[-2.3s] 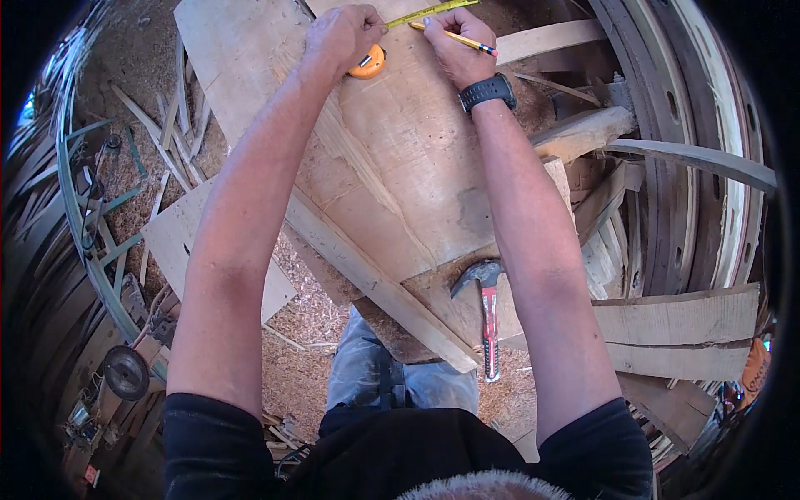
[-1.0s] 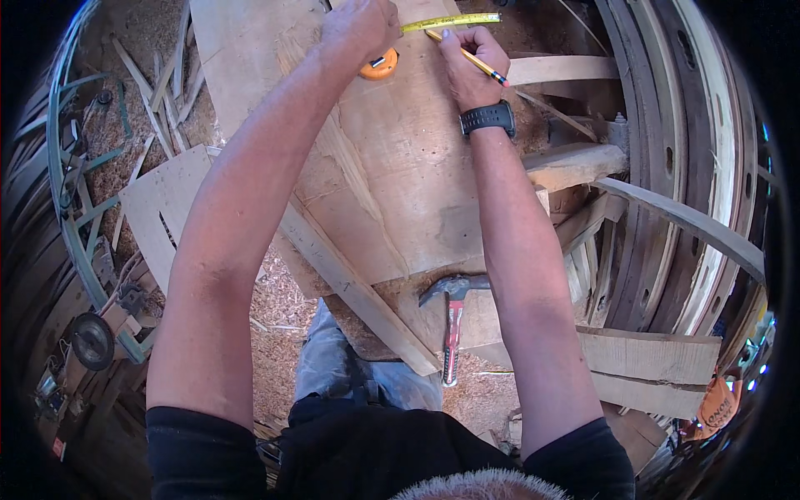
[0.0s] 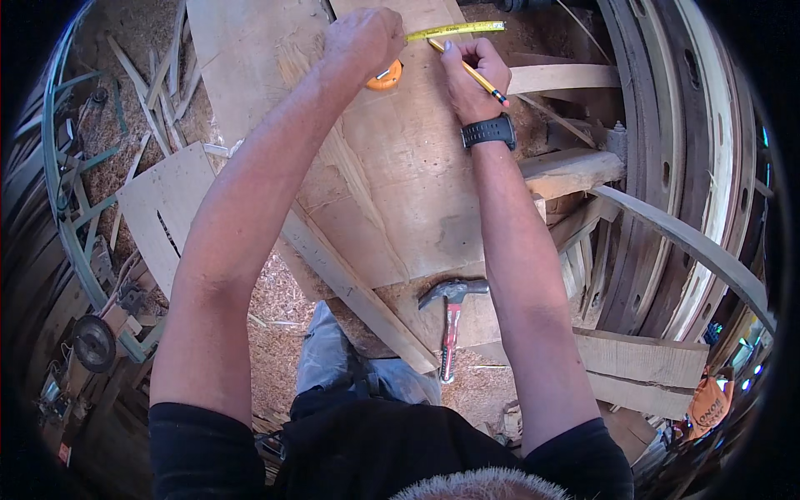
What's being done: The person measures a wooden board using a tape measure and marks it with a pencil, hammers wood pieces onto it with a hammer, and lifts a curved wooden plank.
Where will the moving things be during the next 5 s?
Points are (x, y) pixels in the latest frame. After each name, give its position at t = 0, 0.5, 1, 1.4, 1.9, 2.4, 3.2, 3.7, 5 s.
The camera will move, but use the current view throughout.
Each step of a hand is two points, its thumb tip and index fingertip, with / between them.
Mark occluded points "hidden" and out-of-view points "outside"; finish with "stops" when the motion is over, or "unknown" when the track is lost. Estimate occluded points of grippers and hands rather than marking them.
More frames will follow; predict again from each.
orange tape measure: (385, 75) (384, 75) (388, 76) (387, 78) (397, 76) (260, 48) outside outside outside
yellow pencil: (470, 70) (470, 71) (472, 72) (481, 73) (487, 72) (473, 71) (481, 72) (476, 68) (459, 4)
left hand: (402, 35)/(390, 30) (402, 34)/(390, 31) (402, 34)/(394, 31) (399, 34)/(393, 33) (398, 35)/(387, 31) (252, 6)/(254, 10) outside outside outside
right hand: (449, 42)/(457, 49) (448, 41)/(458, 51) (447, 41)/(458, 50) (476, 37)/(481, 42) (485, 31)/(504, 31) (465, 39)/(480, 34) (469, 38)/(486, 37) (468, 37)/(485, 36) outside

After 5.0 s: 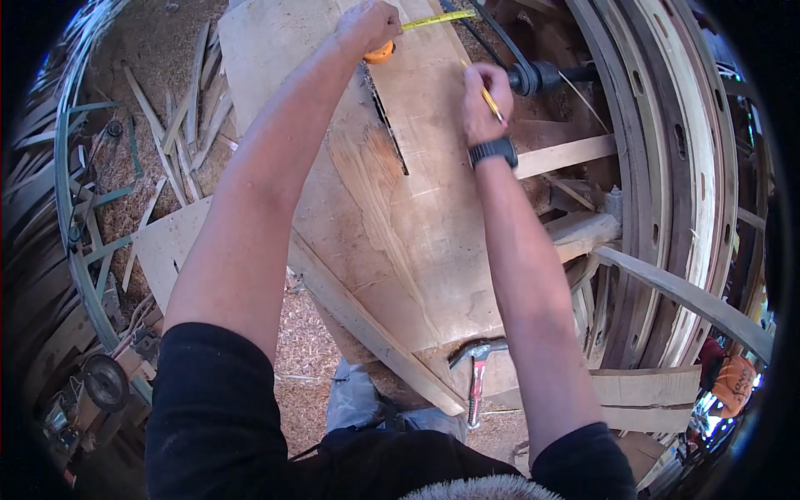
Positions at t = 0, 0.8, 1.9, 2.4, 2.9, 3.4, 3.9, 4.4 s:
yellow pencil: (488, 97) (456, 56) (452, 54) (452, 54) (452, 54) (447, 54) (447, 53) (466, 57)
left hand: (396, 29)/(387, 28) (399, 32)/(392, 29) (399, 35)/(390, 34) (397, 34)/(392, 33) (399, 34)/(392, 33) (398, 34)/(390, 32) (399, 33)/(390, 32) (374, 12)/(367, 14)
right hand: (465, 64)/(472, 64) (434, 33)/(442, 36) (431, 35)/(437, 36) unknown

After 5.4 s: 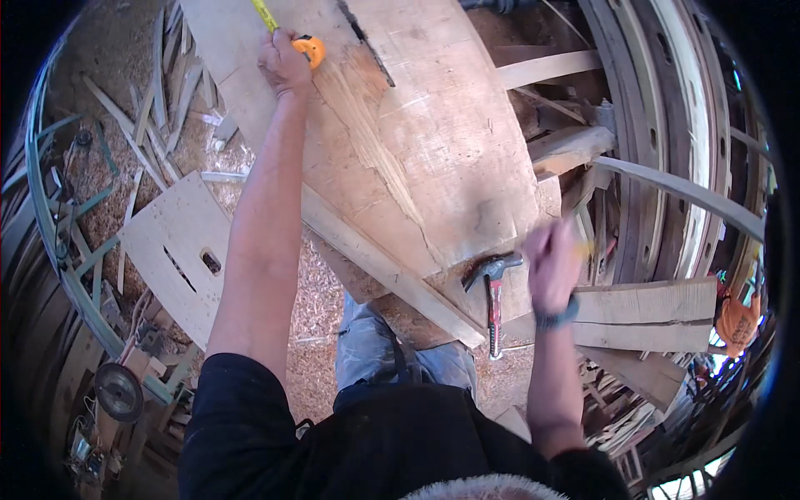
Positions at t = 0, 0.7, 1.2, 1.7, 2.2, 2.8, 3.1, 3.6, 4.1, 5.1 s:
orange tape measure: (308, 50) (307, 115) (242, 183) (267, 259) (292, 272) (309, 269) (295, 251) (319, 244) (348, 236) (348, 236)
curved wooden plank: (379, 265) (379, 265) (379, 265) (379, 265) (379, 265) (379, 265) (366, 252) (547, 118) (563, 74) (462, 37)
left hand: (270, 26)/(283, 28) (298, 72)/(296, 59) (223, 142)/(236, 134) (250, 219)/(259, 209) (278, 239)/(282, 221) (298, 231)/(306, 220) (273, 211)/(285, 198) (395, 198)/(393, 174) (495, 213)/(516, 181) (441, 169)/(439, 145)
right hand: (560, 215)/(538, 234) (436, 417)/(436, 410) (434, 422)/(433, 411) (437, 447)/(434, 434) (431, 450)/(428, 438) (451, 337)/(472, 308) (444, 323)/(454, 293) (531, 225)/(554, 202) (537, 158)/(557, 140) (487, 142)/(513, 116)

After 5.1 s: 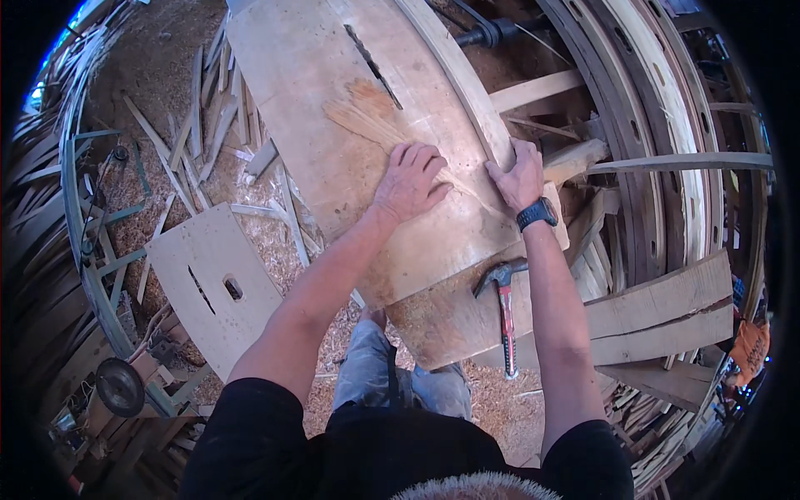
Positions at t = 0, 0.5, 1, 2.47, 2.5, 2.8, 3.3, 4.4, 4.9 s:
curved wooden plank: (456, 69) (456, 63) (447, 59) (434, 57) (452, 60) (445, 64) (443, 64) (448, 70) (449, 70)
left hand: (448, 183)/(444, 161) (441, 178)/(435, 171) (440, 177)/(435, 171) (438, 172)/(437, 160) (453, 164)/(454, 148) (457, 53)/(419, 34) (453, 37)/(392, 12) stops

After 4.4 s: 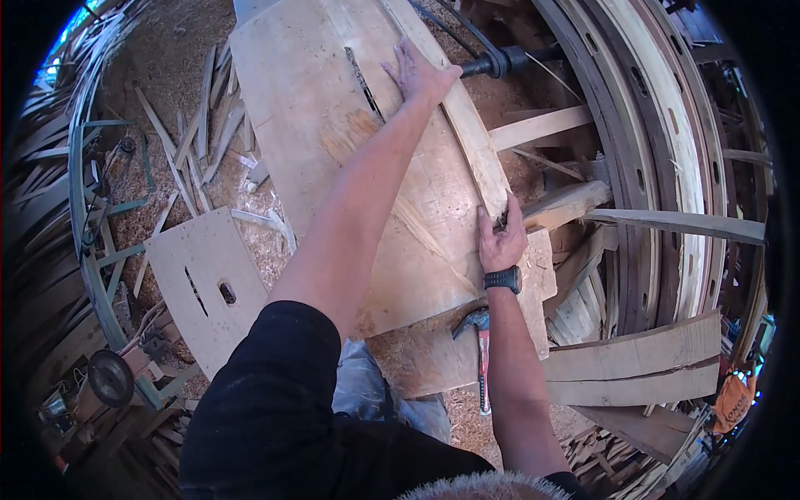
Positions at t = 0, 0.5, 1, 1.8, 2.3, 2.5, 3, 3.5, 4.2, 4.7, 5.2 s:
right hand: (485, 207)/(509, 189) (486, 207)/(509, 188) (485, 208)/(508, 190) (486, 207)/(510, 189) (487, 207)/(510, 189) (486, 208)/(509, 189) (486, 206)/(508, 189) (485, 205)/(511, 188) (487, 204)/(513, 189) (488, 205)/(511, 189) (494, 293)/(524, 274)

